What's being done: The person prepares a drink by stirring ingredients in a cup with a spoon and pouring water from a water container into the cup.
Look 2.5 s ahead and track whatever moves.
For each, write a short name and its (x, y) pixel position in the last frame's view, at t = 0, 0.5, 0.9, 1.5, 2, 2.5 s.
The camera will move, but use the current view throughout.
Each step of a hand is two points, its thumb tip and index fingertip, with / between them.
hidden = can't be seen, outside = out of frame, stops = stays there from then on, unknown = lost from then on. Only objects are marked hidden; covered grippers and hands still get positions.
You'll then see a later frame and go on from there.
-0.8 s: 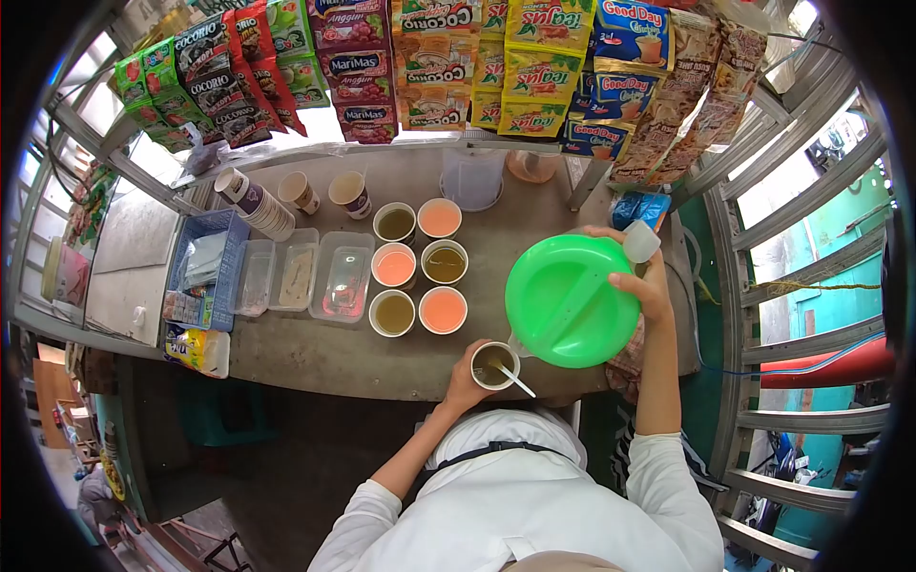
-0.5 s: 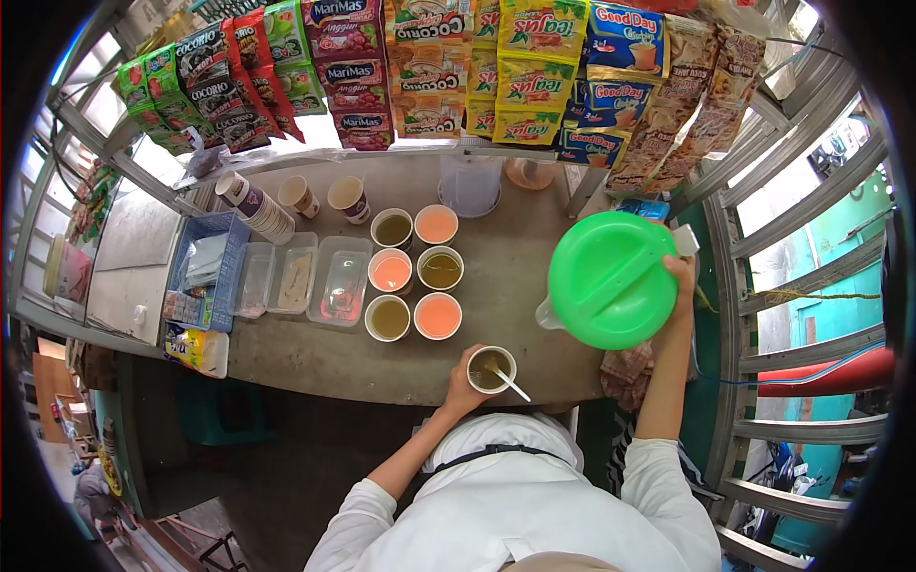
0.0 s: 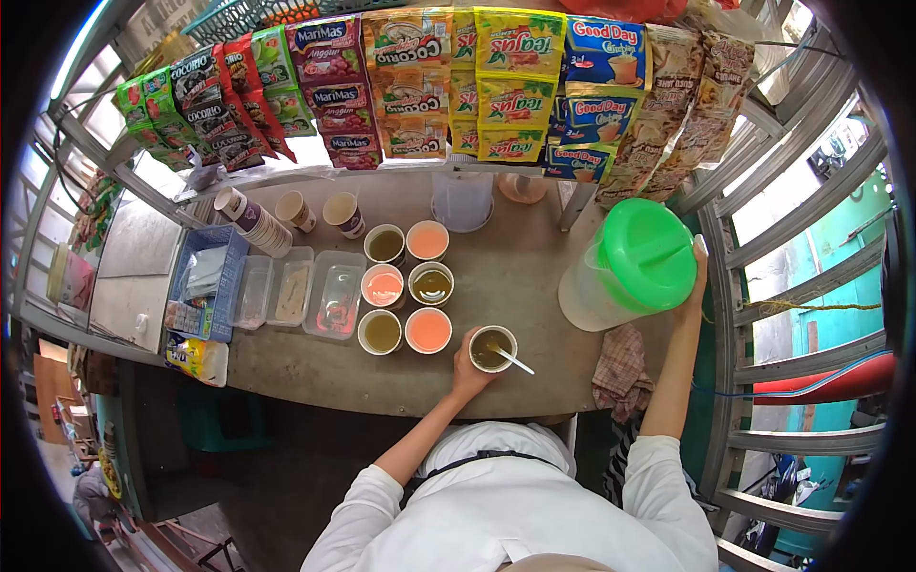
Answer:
metal spoon: (512, 359) (517, 349) (505, 355) (501, 340) (508, 350) (515, 339)
right hand: (697, 245)/(678, 234) (524, 370)/(529, 339) (504, 370)/(506, 362) (506, 354)/(506, 346) (515, 358)/(514, 354) (492, 371)/(526, 319)

